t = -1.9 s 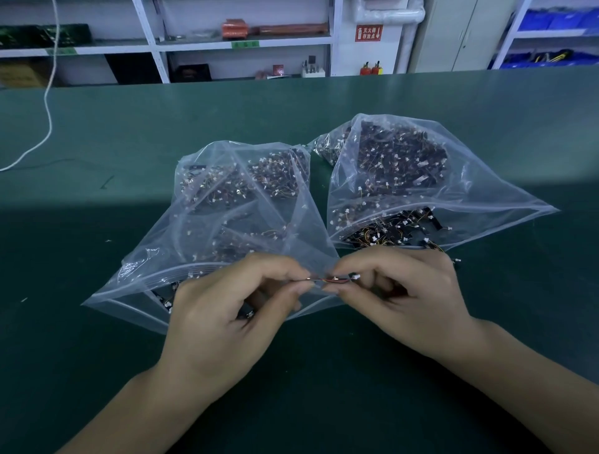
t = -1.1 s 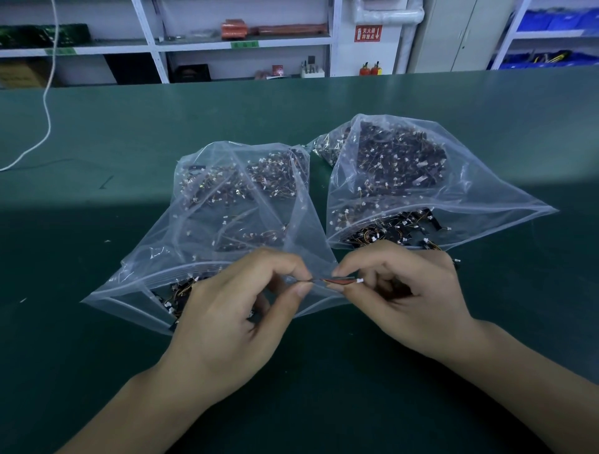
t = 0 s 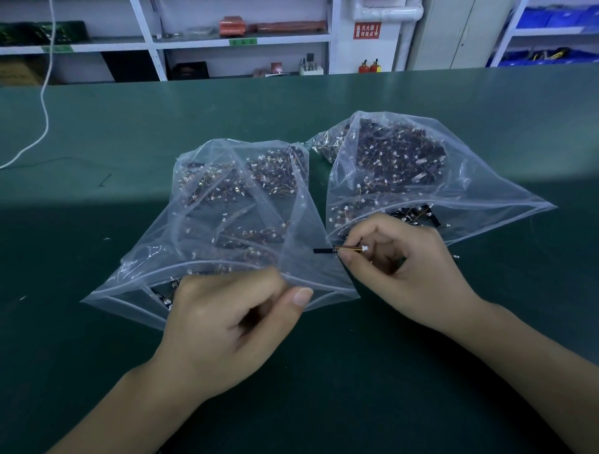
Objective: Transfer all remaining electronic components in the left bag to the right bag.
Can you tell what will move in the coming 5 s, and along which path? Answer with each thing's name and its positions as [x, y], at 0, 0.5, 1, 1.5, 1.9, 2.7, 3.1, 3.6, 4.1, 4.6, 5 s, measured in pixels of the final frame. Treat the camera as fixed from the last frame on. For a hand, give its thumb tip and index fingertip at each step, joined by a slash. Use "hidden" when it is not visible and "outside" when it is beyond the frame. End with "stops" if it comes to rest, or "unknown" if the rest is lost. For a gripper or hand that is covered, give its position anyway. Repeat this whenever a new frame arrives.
small black circuit strip with wire and white plug: [339, 250] [361, 230] hidden hidden hidden hidden hidden hidden hidden hidden hidden
small black circuit strip with wire and white plug: hidden hidden hidden [308, 284] [316, 286] [317, 270] [319, 274] [320, 275] stops
left hand: [296, 273]/[266, 313] [277, 266]/[272, 288] [275, 282]/[286, 284] [296, 275]/[306, 269] [313, 284]/[303, 272] [302, 275]/[295, 265] [305, 277]/[297, 269] [308, 280]/[298, 276] [308, 282]/[301, 277] stops
right hand: [344, 254]/[352, 255] [371, 231]/[371, 233] [372, 237]/[365, 231] [356, 245]/[347, 243] [329, 282]/[320, 272] [339, 262]/[339, 260] [332, 265]/[332, 257] [332, 266]/[332, 262] [328, 270]/[331, 264] [329, 268]/[336, 266] [331, 269]/[336, 268]

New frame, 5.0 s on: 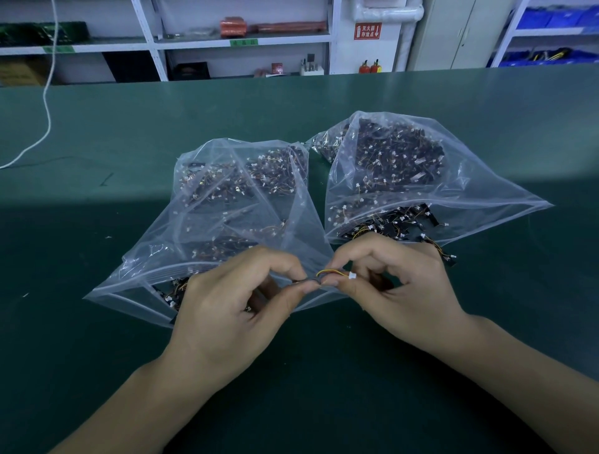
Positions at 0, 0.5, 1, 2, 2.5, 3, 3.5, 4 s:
small black circuit strip with wire and white plug: [322, 274] [335, 244] [383, 218] hidden hidden hidden hidden hidden
left hand: [309, 279]/[300, 277] [307, 279]/[283, 286] [278, 272]/[253, 312] [287, 281]/[288, 278] unknown
right hand: [330, 266]/[335, 265] [346, 241]/[349, 243] [383, 217]/[390, 223] [364, 245]/[343, 252] [332, 271]/[320, 255] [327, 268]/[326, 267] [330, 271]/[328, 267] [332, 263]/[331, 267]

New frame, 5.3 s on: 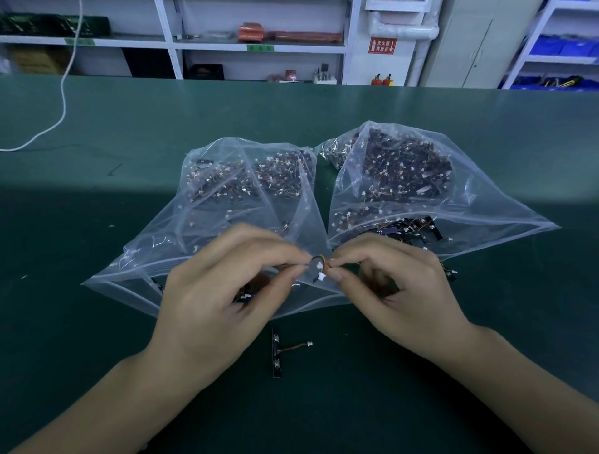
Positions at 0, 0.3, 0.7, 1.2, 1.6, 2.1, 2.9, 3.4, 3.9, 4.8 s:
small black circuit strip with wire and white plug: [312, 262] [307, 255] [313, 271] [318, 265] [316, 265] [316, 268] [396, 228] [401, 220] hidden hidden
small black circuit strip with wire and white plug: [328, 263] [348, 251] [338, 250] [360, 243] [386, 270] [382, 272] [416, 233] [422, 233] [397, 259] [430, 227]
left hand: [294, 263]/[301, 253] [292, 262]/[299, 252] [303, 271]/[289, 273] [295, 266]/[297, 267] [292, 267]/[293, 265] [292, 272]/[294, 271] [305, 282]/[314, 277] [305, 282]/[313, 283] [307, 282]/[315, 285] [322, 322]/[330, 327]
right hand: [335, 266]/[332, 263] [345, 254]/[343, 258] [346, 246]/[350, 244] [372, 244]/[375, 236] [324, 272]/[336, 264] [327, 272]/[334, 271] [397, 229]/[404, 238] [402, 223]/[399, 223] [358, 281]/[360, 260] [401, 221]/[402, 224]

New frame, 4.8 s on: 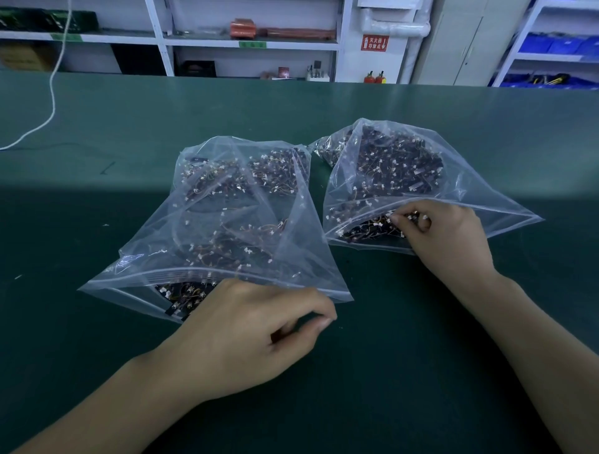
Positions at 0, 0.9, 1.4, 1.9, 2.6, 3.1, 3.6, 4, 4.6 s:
small black circuit strip with wire and white plug: [422, 222] [395, 236] [395, 240] [363, 272] [337, 309] [307, 256] stops
left hand: [319, 316]/[327, 320] [321, 324]/[327, 333] [322, 324]/[327, 334] [320, 300]/[330, 290] [320, 304]/[317, 298] [293, 268]/[286, 272] [293, 260]/[290, 265] [294, 262]/[294, 266] [296, 263]/[293, 270]
right hand: [394, 217]/[395, 220] [385, 230]/[366, 236] [384, 232]/[370, 233] [350, 216]/[318, 214] [325, 231]/[279, 239] [323, 245]/[308, 253] [321, 259]/[313, 262] stops

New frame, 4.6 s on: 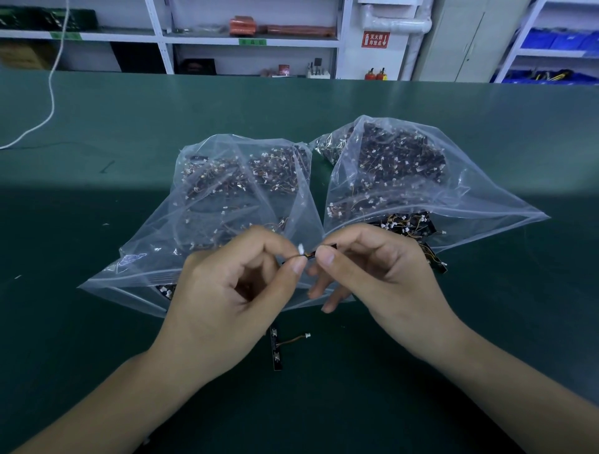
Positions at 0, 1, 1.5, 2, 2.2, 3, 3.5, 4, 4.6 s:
small black circuit strip with wire and white plug: [279, 346] [279, 346] [279, 346] [302, 324] [323, 318] [324, 269] [324, 269] [324, 270] [329, 263]
small black circuit strip with wire and white plug: [310, 255] [406, 221] hidden hidden hidden hidden hidden hidden hidden
left hand: [298, 262]/[295, 269] [327, 303]/[284, 331] [303, 357]/[294, 341] [294, 334]/[288, 327] [312, 320]/[305, 320] [317, 280]/[310, 269] [307, 271]/[304, 274] [307, 277]/[303, 278] [320, 290]/[312, 264]
right hand: [325, 255]/[317, 260] [399, 223]/[392, 218] [397, 223]/[380, 229] [378, 231]/[360, 240] [365, 242]/[344, 239] [334, 260]/[335, 256] [336, 258]/[336, 257] [333, 260]/[335, 260] [340, 253]/[340, 256]

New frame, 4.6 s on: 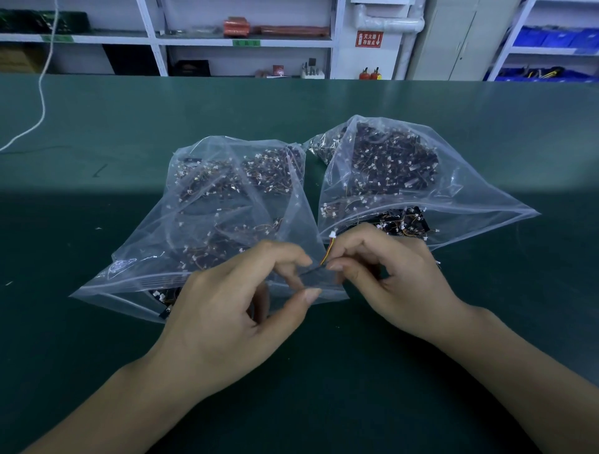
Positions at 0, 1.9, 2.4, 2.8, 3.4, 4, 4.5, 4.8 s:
small black circuit strip with wire and white plug: hidden hidden [289, 272] [308, 286] [311, 262] [312, 264] stops
left hand: [313, 291]/[305, 265] [279, 269]/[265, 273] [280, 266]/[275, 272] [306, 274]/[303, 279] [297, 268]/[295, 257] [296, 269]/[296, 265] [297, 272]/[295, 267] [301, 274]/[296, 265]
right hand: [334, 254]/[333, 256] [380, 230]/[369, 239] [362, 238]/[347, 236] [316, 306]/[322, 261] [325, 258]/[326, 251] [326, 254]/[331, 256] [325, 260]/[333, 257] [327, 263]/[333, 259]

